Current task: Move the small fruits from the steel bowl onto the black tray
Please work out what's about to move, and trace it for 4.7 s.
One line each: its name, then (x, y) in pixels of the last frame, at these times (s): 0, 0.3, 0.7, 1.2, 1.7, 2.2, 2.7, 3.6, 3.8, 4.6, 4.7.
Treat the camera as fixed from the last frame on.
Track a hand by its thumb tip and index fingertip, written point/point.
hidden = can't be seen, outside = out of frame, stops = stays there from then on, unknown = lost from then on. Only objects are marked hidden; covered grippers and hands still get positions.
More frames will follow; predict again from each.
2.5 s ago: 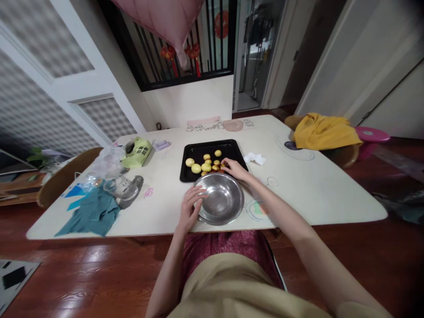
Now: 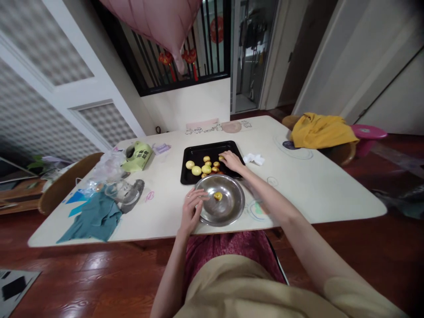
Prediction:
small golden yellow fruit: (221, 158) (223, 159) (226, 195) (227, 200) stops
small yellow-brown fruit: (204, 176) (204, 176) (204, 176) (204, 176) (204, 176) (204, 176) (201, 176) (196, 177) (193, 175) (211, 194) (211, 194)
left hand: (202, 202)/(210, 201) (202, 201)/(210, 201) (202, 201)/(210, 201) (202, 201)/(210, 201) (202, 201)/(210, 202) (188, 187)/(194, 182) (204, 181)/(210, 178) (201, 179)/(205, 176) (196, 176)/(197, 172) (211, 196)/(217, 193) (211, 196)/(217, 193)
right hand: (222, 160)/(218, 156) (224, 162)/(220, 157) (228, 198)/(221, 192) (228, 204)/(222, 199) (224, 201)/(222, 196) (239, 201)/(231, 195) (240, 199)/(232, 196) (240, 200)/(232, 199) stops

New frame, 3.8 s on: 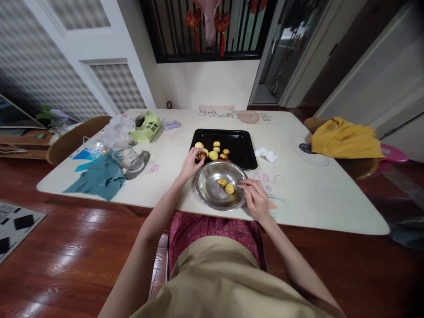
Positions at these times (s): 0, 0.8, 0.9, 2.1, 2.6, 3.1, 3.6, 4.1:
small yellow-brown fruit: (201, 156) (216, 179) stops
small orange-yellow fruit: (217, 144) (217, 144) (217, 144) hidden (215, 140) (212, 181) (211, 185) (211, 185)
left hand: (204, 158)/(206, 155) (216, 181)/(221, 179) (216, 181)/(221, 179) (213, 145)/(222, 145) (215, 145)/(220, 139) (213, 187)/(215, 178) (211, 188)/(212, 182) (208, 179)/(210, 177)

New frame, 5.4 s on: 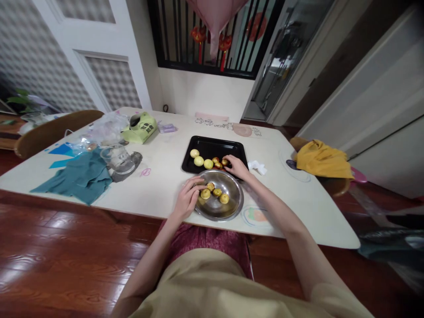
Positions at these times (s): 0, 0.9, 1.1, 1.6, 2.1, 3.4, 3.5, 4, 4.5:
small red and yellow fruit: (225, 163) (213, 199) (212, 201) stops
small blotchy yellow-red fruit: (216, 160) (216, 160) (216, 160) (216, 160) (216, 160) (239, 169) (241, 184) (231, 203) (224, 202)
left hand: (197, 191)/(207, 189) (198, 191)/(208, 190) (198, 191)/(207, 190) (197, 191)/(207, 190) (198, 177)/(203, 174) (234, 175)/(238, 170) (235, 188)/(241, 183) (221, 204)/(232, 194) (200, 198)/(210, 193)
right hand: (225, 167)/(221, 162) (217, 203)/(208, 199) (217, 204)/(208, 200) (220, 199)/(216, 196) (235, 205)/(228, 201) (240, 202)/(233, 198) (245, 199)/(239, 194) (222, 201)/(226, 191) (219, 206)/(216, 197)

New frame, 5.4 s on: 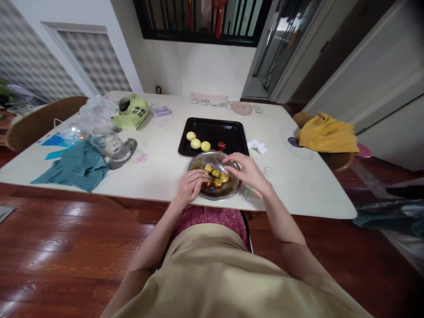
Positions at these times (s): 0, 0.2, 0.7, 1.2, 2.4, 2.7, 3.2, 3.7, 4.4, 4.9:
small red-brown fruit: (221, 146) (221, 146) (222, 146) (230, 154) (213, 177) stops
small dark red fruit: hidden hidden hidden hidden hidden (219, 151) (223, 149) (226, 147) (226, 173) (224, 175)
right hand: (224, 166)/(222, 165) (226, 148)/(222, 147) (221, 150)/(217, 144) (229, 160)/(223, 151) (213, 179)/(208, 175) (228, 151)/(222, 149) (220, 153)/(214, 151) (227, 152)/(223, 147) (228, 177)/(222, 173) (227, 178)/(221, 177)

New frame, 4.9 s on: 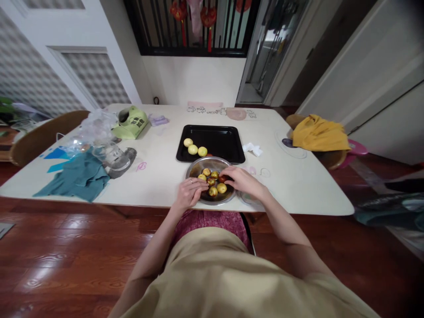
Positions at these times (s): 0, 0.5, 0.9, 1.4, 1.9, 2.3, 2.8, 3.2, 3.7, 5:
small red fruit: (209, 155) (209, 155) hidden hidden hidden hidden (208, 186) (219, 192) (215, 193) (216, 194)
left hand: (201, 189)/(211, 190) (193, 181)/(206, 181) (200, 151)/(205, 149) (208, 156)/(214, 159) (213, 153)/(219, 152) (214, 158)/(220, 151) (211, 191)/(214, 183) (222, 199)/(227, 188) (221, 197)/(222, 192) (210, 185)/(218, 181)
right hand: (224, 182)/(219, 181) (239, 181)/(233, 177) (238, 180)/(231, 177) stops

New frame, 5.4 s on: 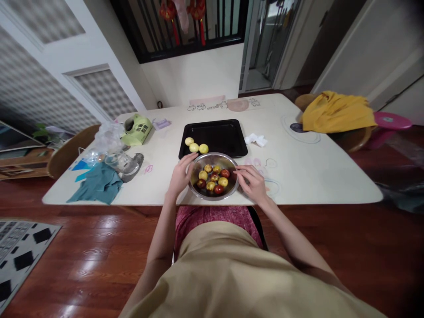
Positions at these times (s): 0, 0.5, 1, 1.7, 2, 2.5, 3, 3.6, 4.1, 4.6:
larger pale yellow fruit: (193, 148) (195, 146) (191, 149) (205, 171) (207, 173) stops
larger yellow-green fruit: (203, 148) (203, 148) (203, 148) (203, 148) (203, 148) (203, 148) (203, 148) (204, 150) (213, 144) (222, 164)
left hand: (194, 163)/(199, 155) (197, 151)/(200, 146) (194, 151)/(195, 145) (207, 176)/(209, 168) (210, 180)/(211, 169) (199, 175)/(205, 169) (198, 177)/(207, 172) stops
right hand: (238, 175)/(232, 174) (239, 175)/(232, 174) (239, 175)/(232, 174) (238, 175)/(232, 174) (239, 175)/(232, 174) (239, 175)/(233, 174) (230, 165)/(225, 163) (208, 150)/(199, 153) (217, 148)/(210, 144) (224, 171)/(220, 161)

